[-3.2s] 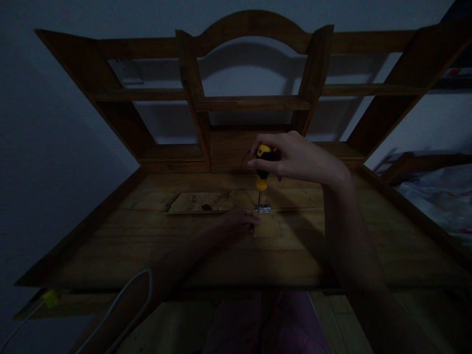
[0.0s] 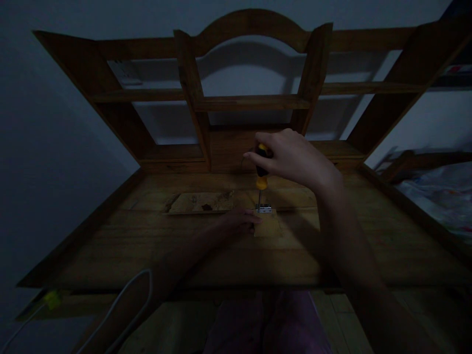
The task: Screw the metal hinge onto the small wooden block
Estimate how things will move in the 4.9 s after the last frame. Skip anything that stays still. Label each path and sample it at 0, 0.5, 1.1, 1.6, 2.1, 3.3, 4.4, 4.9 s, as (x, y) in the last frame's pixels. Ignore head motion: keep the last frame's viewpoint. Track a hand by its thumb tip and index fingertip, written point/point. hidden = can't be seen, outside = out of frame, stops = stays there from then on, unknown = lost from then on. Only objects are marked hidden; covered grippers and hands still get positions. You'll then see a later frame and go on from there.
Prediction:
right hand: (249, 157)/(258, 156) (252, 160)/(259, 156) (249, 158)/(260, 158) (255, 159)/(256, 160) (260, 166)/(254, 160) (255, 163)/(255, 160) stops

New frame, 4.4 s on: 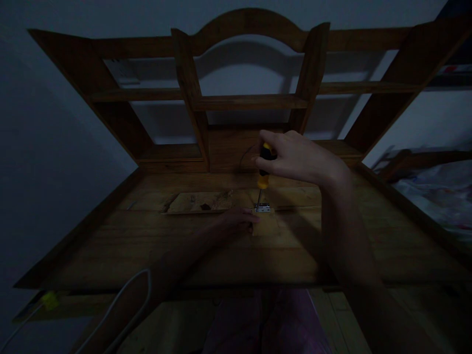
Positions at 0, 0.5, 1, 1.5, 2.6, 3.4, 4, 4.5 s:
right hand: (257, 161)/(262, 156) (254, 159)/(261, 154) (252, 161)/(256, 156) (254, 166)/(252, 158) (256, 165)/(251, 154) (248, 160)/(257, 155) (252, 160)/(256, 160) (258, 160)/(251, 158)

